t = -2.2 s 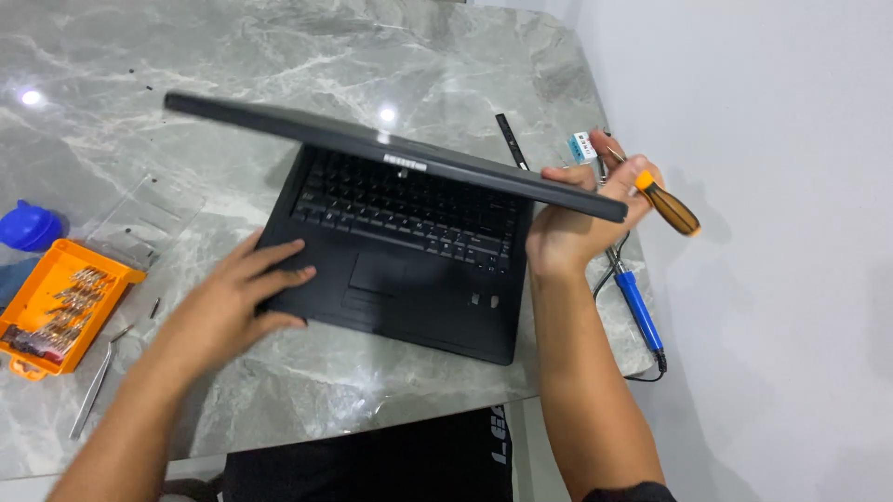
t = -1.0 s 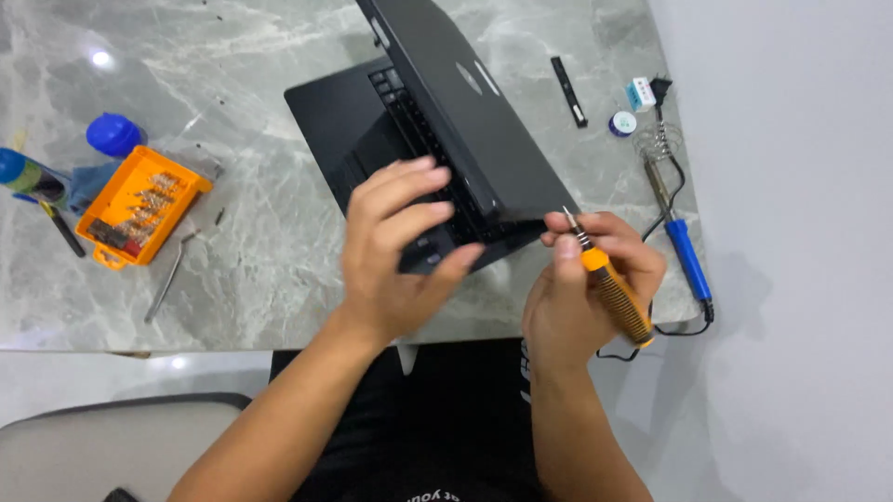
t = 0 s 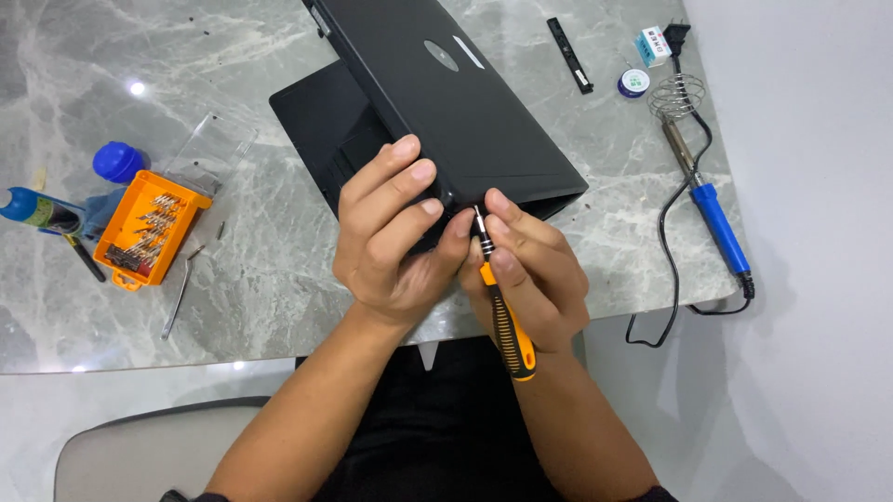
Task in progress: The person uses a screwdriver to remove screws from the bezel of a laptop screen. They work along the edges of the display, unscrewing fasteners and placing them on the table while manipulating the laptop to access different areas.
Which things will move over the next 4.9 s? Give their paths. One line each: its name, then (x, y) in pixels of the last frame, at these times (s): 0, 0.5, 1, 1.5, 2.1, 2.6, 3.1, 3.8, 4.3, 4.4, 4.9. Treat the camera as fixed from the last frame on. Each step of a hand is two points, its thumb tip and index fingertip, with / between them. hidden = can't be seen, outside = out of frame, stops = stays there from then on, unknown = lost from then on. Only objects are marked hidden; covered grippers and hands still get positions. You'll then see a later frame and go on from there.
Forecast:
black Dell laptop: (426, 119) (453, 119) (423, 130) (382, 141) (397, 138) (396, 145) (390, 147) (397, 150) (401, 147) (401, 145) (375, 126)
orange and black screwdriver: (502, 300) (671, 205) (573, 205) (592, 250) (579, 266) (552, 251) (551, 250) (548, 249) (552, 223) (537, 209) (485, 160)
left hand: (464, 213)/(434, 210) (481, 205)/(448, 191) (444, 293)/(435, 226) (373, 269)/(345, 189) (454, 206)/(398, 141) (485, 212)/(419, 154) (479, 210)/(427, 156) (495, 206)/(445, 154) (492, 210)/(451, 157) (490, 209)/(459, 166) (456, 212)/(397, 156)
right hand: (471, 244)/(498, 254) (635, 167)/(647, 165) (555, 193)/(560, 154) (595, 224)/(580, 191) (568, 273)/(591, 230) (542, 241)/(541, 227) (543, 239)/(543, 227) (537, 239)/(537, 227) (519, 219)/(535, 188) (497, 214)/(510, 166) (442, 185)/(426, 139)

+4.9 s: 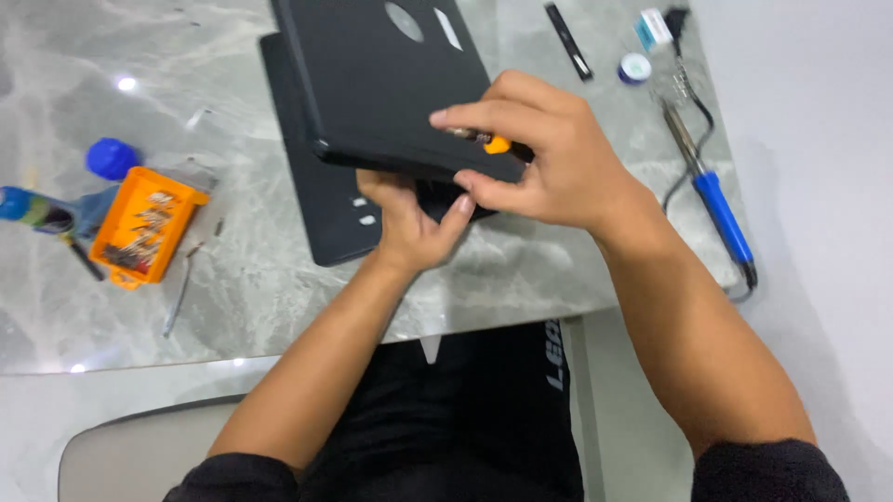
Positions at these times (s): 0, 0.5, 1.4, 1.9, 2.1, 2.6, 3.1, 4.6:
black Dell laptop: (384, 112) (287, 86) (281, 91) (259, 59) (252, 54) (259, 80) (313, 72) (306, 72)
orange and black screwdriver: (498, 144) (366, 111) (363, 121) (353, 117) (347, 119) (376, 125) (387, 142) (383, 162)
left hand: (465, 199)/(405, 143) (400, 169)/(304, 132) (414, 161)/(324, 145) (405, 155)/(323, 142) (396, 156)/(322, 145) outside outside outside
right hand: (454, 170)/(438, 123) (349, 163)/(292, 114) (370, 156)/(328, 135) (346, 161)/(332, 131) (338, 165)/(326, 133) (353, 148)/(342, 122) (364, 155)/(356, 134) (367, 158)/(354, 153)

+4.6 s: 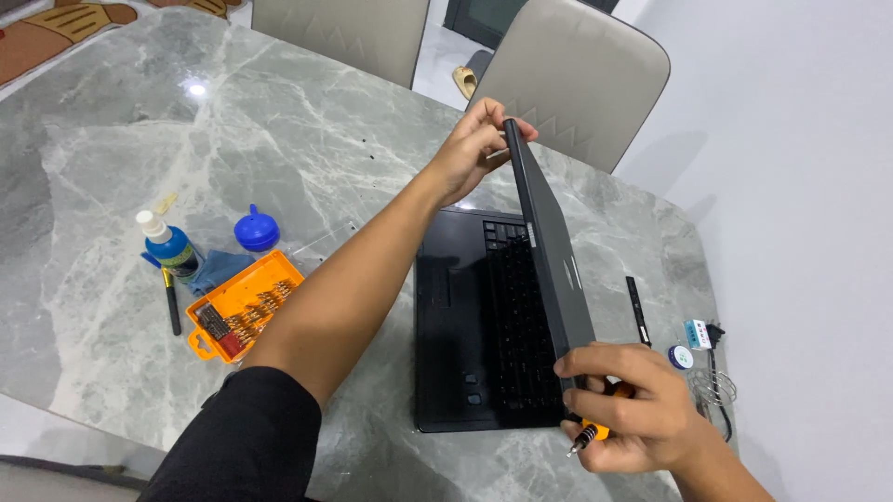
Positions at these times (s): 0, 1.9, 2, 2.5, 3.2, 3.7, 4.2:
black Dell laptop: (523, 300) (529, 320) (528, 316) (504, 282) (486, 286) (479, 288) (471, 282)
orange and black screwdriver: (597, 427) (763, 276) (670, 237) (503, 174) (488, 186) (504, 201) (521, 216)
left hand: (498, 149)/(493, 127) (441, 160)/(469, 159) (441, 160)/(469, 159) (432, 155)/(458, 165) (432, 152)/(458, 161) (435, 152)/(453, 165) (437, 152)/(453, 167)
right hand: (575, 410)/(573, 405) (726, 271)/(699, 219) (639, 247)/(621, 193) (483, 183)/(471, 173) (484, 186)/(468, 174) (511, 198)/(500, 211) (551, 229)/(526, 233)

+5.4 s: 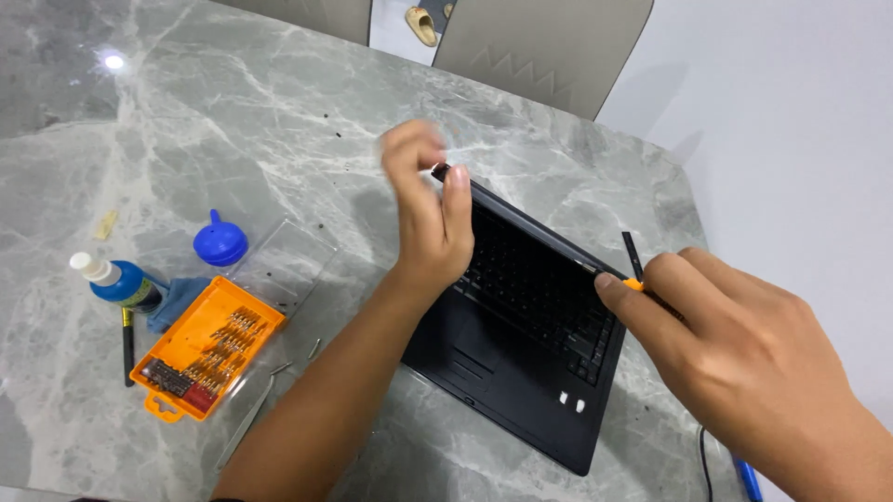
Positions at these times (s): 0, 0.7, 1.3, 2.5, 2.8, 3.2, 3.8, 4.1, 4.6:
black Dell laptop: (527, 310) (531, 324) (545, 322) (559, 322) (557, 321) (565, 335) (563, 330) (552, 322) (554, 321)
orange and black screwdriver: (636, 286) (657, 274) (674, 264) (663, 237) (663, 242) (656, 245) (652, 245) (828, 351) (811, 436)
left hand: (462, 175)/(448, 177) (600, 267)/(569, 252) (609, 262)/(585, 268) (611, 275)/(596, 275) (608, 267)/(598, 274) (646, 293)/(596, 279) (626, 301)/(582, 288) (636, 321)/(583, 287) (629, 323)/(576, 284)
right hand: (664, 288)/(616, 279) (631, 293)/(625, 279) (630, 299)/(623, 270) (630, 297)/(591, 256) (626, 295)/(591, 254) (624, 299)/(641, 274) (623, 306)/(616, 267) (792, 347)/(782, 318) (803, 435)/(806, 413)

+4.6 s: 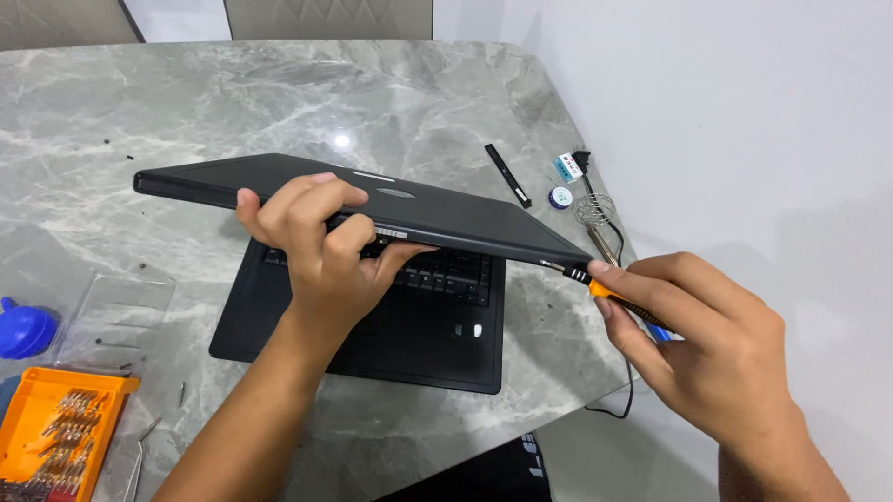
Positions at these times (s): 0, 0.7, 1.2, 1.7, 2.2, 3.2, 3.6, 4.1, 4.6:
black Dell laptop: (384, 272) (384, 273) (385, 271) (382, 279) (387, 275) (405, 200) (394, 181) (379, 201) (352, 249)
orange and black screwdriver: (608, 293) (609, 284) (604, 257) (620, 278) (648, 263) outside outside outside hidden
left hand: (435, 249)/(367, 230) (428, 249)/(364, 234) (430, 243)/(358, 243) (425, 248)/(360, 238) (295, 296)/(222, 274) (300, 296)/(255, 264) (303, 301)/(258, 270) (339, 396)/(296, 351) (300, 428)/(256, 386)
right hand: (605, 295)/(598, 273) (616, 292)/(595, 292) (612, 280)/(564, 270) (613, 286)/(585, 269) (626, 278)/(647, 227) outside outside outside (524, 40)/(523, 64)

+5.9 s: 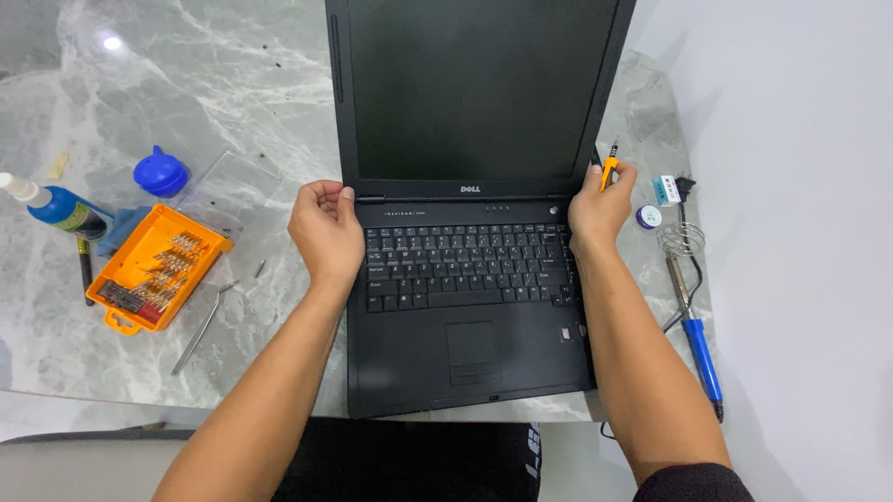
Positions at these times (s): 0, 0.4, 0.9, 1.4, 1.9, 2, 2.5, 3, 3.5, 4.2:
black Dell laptop: (472, 195) (465, 194) (465, 193) (474, 195) (470, 195) (469, 196) (465, 197) (463, 195) (469, 197) (427, 206)
orange and black screwdriver: (610, 167) (606, 164) (622, 169) (619, 161) (614, 166) (616, 164) (617, 160) (619, 155) (664, 202) (659, 315)
left hand: (344, 192)/(338, 190) (341, 188)/(338, 191) (356, 181)/(337, 171) (345, 179)/(338, 178) (352, 176)/(342, 186) (353, 174)/(342, 187) (342, 171)/(344, 188) (327, 169)/(345, 193) (330, 141)/(334, 158) (287, 172)/(320, 151)
right hand: (603, 169)/(617, 165) (599, 164)/(612, 162) (606, 169)/(624, 165) (603, 161)/(618, 161) (601, 168)/(621, 165) (603, 166)/(623, 164) (602, 161)/(619, 164) (607, 157)/(619, 160) (653, 204)/(646, 208) (653, 307)/(632, 304)

